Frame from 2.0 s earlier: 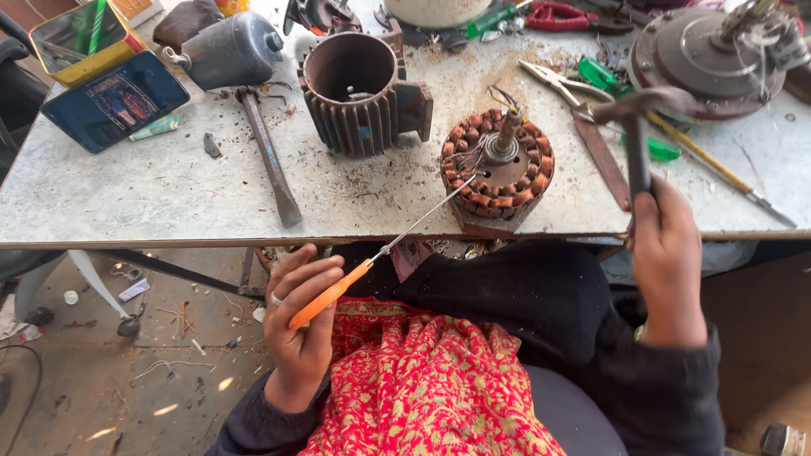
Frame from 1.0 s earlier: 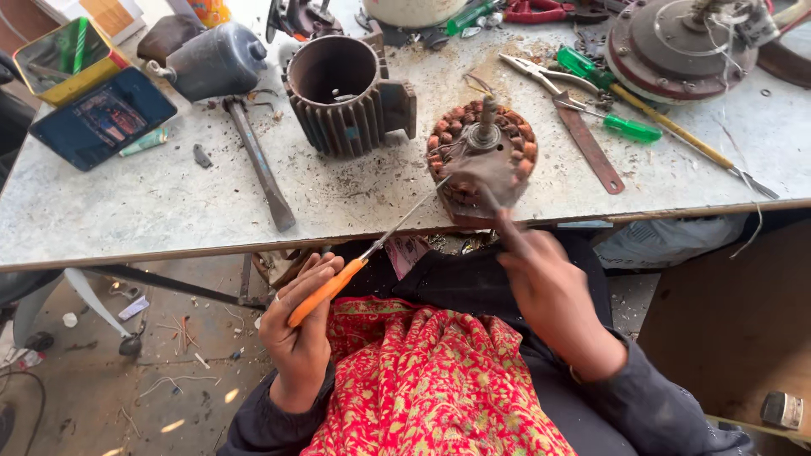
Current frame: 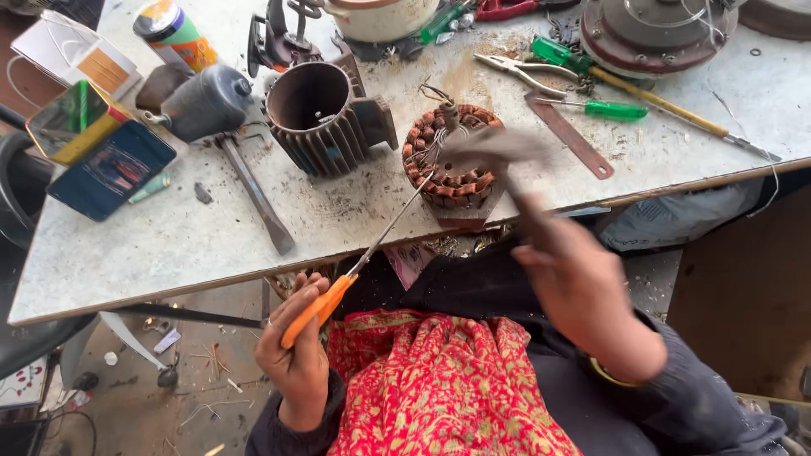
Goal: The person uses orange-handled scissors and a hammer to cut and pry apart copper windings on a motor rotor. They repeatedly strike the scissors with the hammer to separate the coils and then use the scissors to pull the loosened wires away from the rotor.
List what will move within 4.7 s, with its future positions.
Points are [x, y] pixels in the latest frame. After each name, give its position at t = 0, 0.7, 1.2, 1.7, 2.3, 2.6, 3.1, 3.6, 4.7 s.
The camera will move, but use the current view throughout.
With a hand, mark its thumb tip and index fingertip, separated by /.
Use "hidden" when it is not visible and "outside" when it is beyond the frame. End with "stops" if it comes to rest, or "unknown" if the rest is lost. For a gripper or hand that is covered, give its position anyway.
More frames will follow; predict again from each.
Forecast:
orange-handled scissors: [348, 277] [350, 275] [349, 271] [351, 277] [349, 274] [349, 277] [347, 274] [358, 263] [373, 259]
claw hammer: [517, 193] [482, 201] [476, 198] [501, 186] [756, 178] [495, 189] [538, 165] [486, 170] [479, 160]
black smartphone: [113, 170] [113, 170] [113, 170] [113, 170] [113, 170] [113, 170] [113, 170] [113, 170] [137, 167]
left hand: [310, 304]/[309, 286] [313, 304]/[319, 288] [309, 299]/[317, 284] [309, 303]/[319, 289] [312, 304]/[318, 293] [310, 303]/[317, 293] [310, 301]/[320, 293] [321, 291]/[330, 282] [144, 209]/[99, 178]
right hand: [531, 252]/[535, 195] [515, 245]/[501, 204] [503, 256]/[496, 199] [539, 255]/[531, 203] [609, 244]/[631, 195] [527, 255]/[515, 209] [555, 239]/[556, 177] [505, 217]/[499, 173] [491, 208]/[489, 156]

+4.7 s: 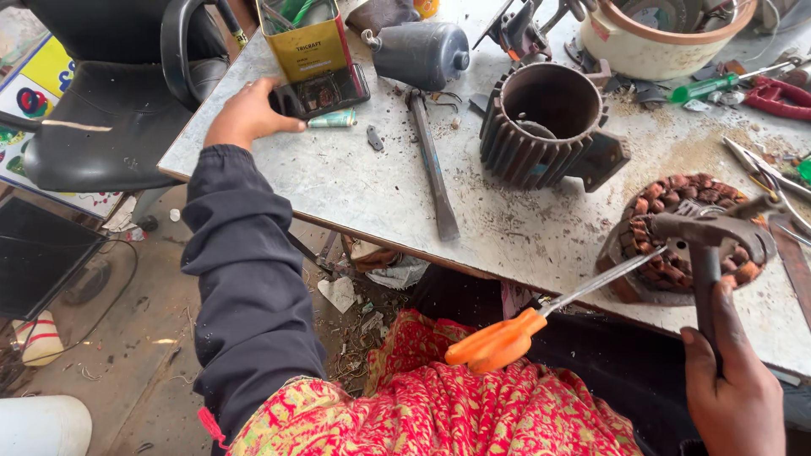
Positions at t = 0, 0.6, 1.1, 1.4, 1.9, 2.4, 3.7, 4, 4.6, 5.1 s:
black smartphone: [321, 92] [320, 82] [324, 69] [326, 66] [325, 71] [323, 82] [314, 85] [313, 85] [315, 84] [327, 83]
left hand: [300, 131]/[275, 82] [296, 128]/[273, 50] [291, 102]/[272, 23] [291, 99]/[274, 25] [297, 84]/[276, 29] [292, 83]/[286, 48] [287, 91]/[244, 51] [278, 86]/[234, 60] [286, 109]/[257, 72] [290, 90]/[264, 67]
right hand: [688, 334]/[725, 283] [688, 332]/[729, 289] [685, 337]/[725, 291] [686, 338]/[725, 295] [684, 338]/[721, 300] [681, 337]/[722, 294] [685, 343]/[727, 302] stops

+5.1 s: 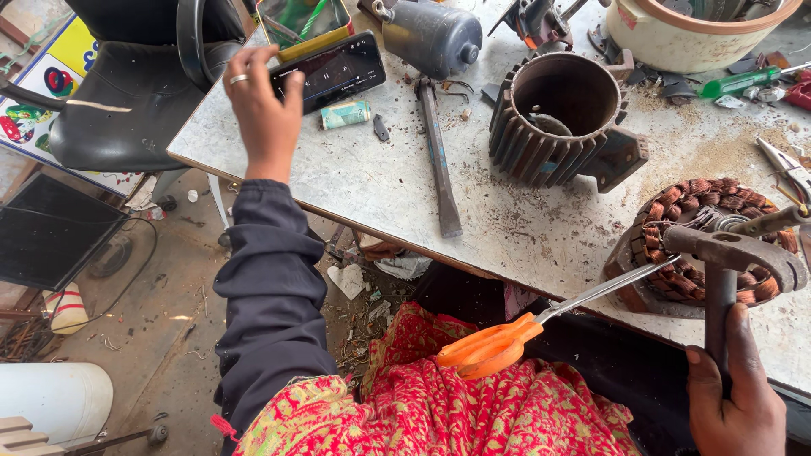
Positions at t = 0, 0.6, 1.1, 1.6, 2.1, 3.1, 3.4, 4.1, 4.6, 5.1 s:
small pale green tube: [345, 115] [345, 115] [345, 115] [345, 115] [341, 125] [256, 120] [234, 97] [300, 32] hidden hidden
left hand: [299, 76]/[274, 52] [358, 56]/[344, 31] [259, 57]/[246, 43] [266, 80]/[253, 60] [333, 134]/[332, 131] [259, 126]/[244, 112] [241, 102]/[227, 86] [286, 29]/[291, 10] [324, 43]/[321, 19] [460, 450]/[462, 339]

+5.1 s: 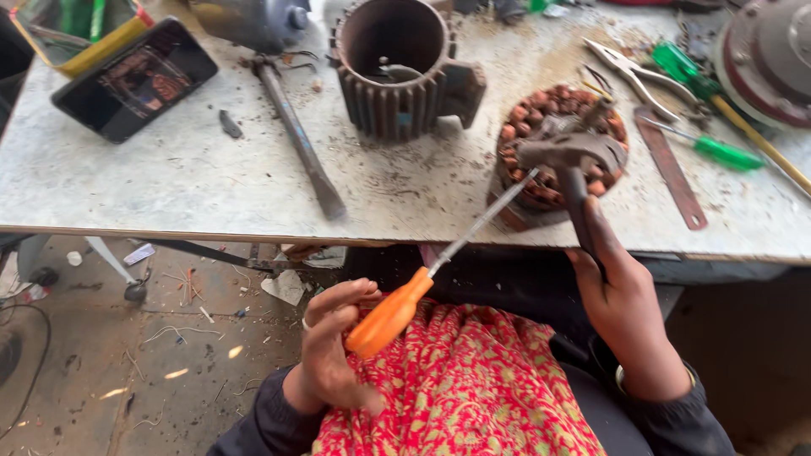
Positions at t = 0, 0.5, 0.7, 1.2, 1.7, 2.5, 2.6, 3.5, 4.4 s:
orange-handled scissors: [424, 277] [428, 290] [427, 287] [425, 283] [417, 277] [411, 282] [413, 284] [408, 280] [408, 291]
claw hammer: [573, 190] [570, 198] [573, 202] [593, 209] [583, 213] [804, 215] [567, 219] [575, 206] [575, 206]
left hand: [380, 412]/[354, 307] [367, 373]/[380, 336] [365, 356]/[373, 321] [356, 353]/[362, 305] [334, 334]/[356, 324] [335, 327]/[351, 335] [338, 325]/[351, 336] [339, 325]/[351, 333] [347, 336]/[360, 340]
right hand: [573, 253]/[590, 205] [573, 265]/[591, 209] [575, 267]/[594, 213] [583, 272]/[609, 226] [576, 273]/[601, 228] [659, 287]/[646, 260] [614, 279]/[606, 263] [606, 278]/[607, 228] [622, 297]/[623, 232]

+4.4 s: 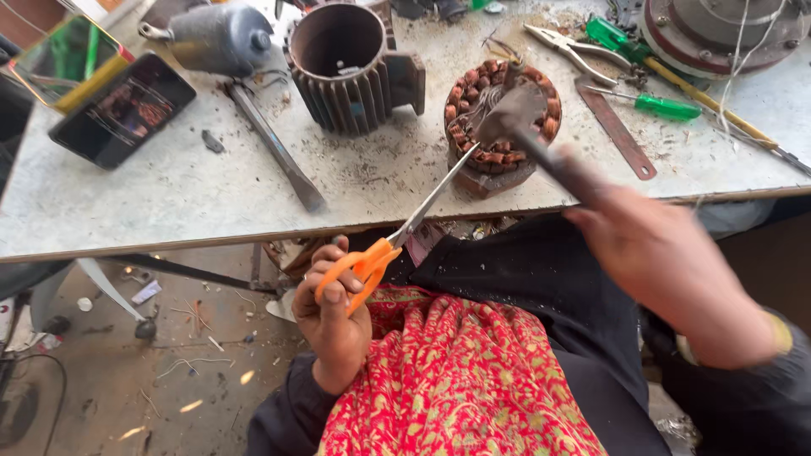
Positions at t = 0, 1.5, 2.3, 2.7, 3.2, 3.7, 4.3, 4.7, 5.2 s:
orange-handled scissors: [390, 246] [390, 233] [405, 244] [390, 239] [326, 255] [368, 284] [382, 281] [384, 283] [372, 272]
claw hammer: [539, 152] [554, 154] [554, 155] [549, 159] [559, 153] [651, 140] [604, 137] [621, 148] [645, 163]
left hand: [334, 285]/[347, 291] [303, 263]/[327, 252] [336, 268]/[353, 258] [303, 260]/[330, 254] [272, 322]/[300, 300] [340, 336]/[348, 316] [355, 326]/[361, 310] [356, 322]/[359, 309] [347, 310]/[350, 300]
right hand: [591, 232]/[584, 170] [556, 217]/[571, 161] [555, 215]/[573, 162] [556, 215]/[571, 165] [563, 214]/[588, 160] [655, 201]/[656, 206] [598, 161]/[618, 121] [534, 90]/[528, 64] [520, 81]/[527, 74]

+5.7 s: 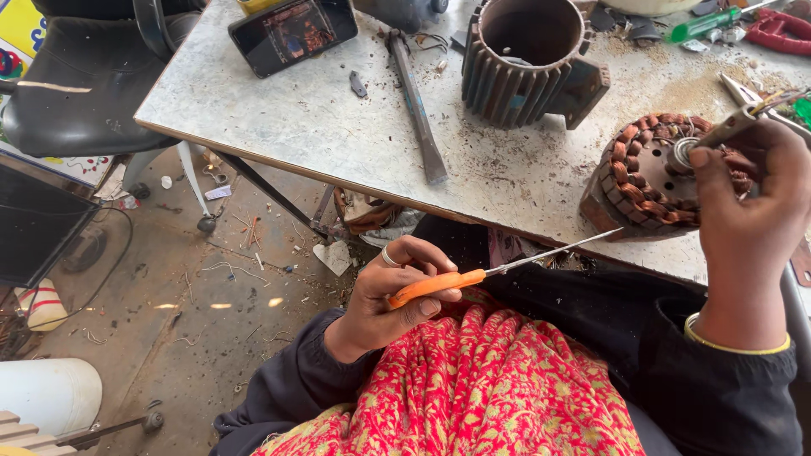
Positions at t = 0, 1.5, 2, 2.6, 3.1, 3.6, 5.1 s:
orange-handled scissors: [480, 275] [521, 303] [533, 321] [519, 315] [527, 302] [445, 214] [480, 202]
left hand: [438, 306]/[451, 293] [494, 371]/[492, 363] [511, 391]/[517, 391] [499, 376]/[505, 373] [480, 355]/[491, 346] [402, 252]/[411, 245] [456, 223]/[460, 215]
right hand: [700, 157]/[736, 144] [718, 220]/[729, 187] [718, 222]/[734, 188] [720, 226]/[732, 193] [719, 228]/[734, 193] [723, 225]/[733, 192] [735, 219]/[733, 180]

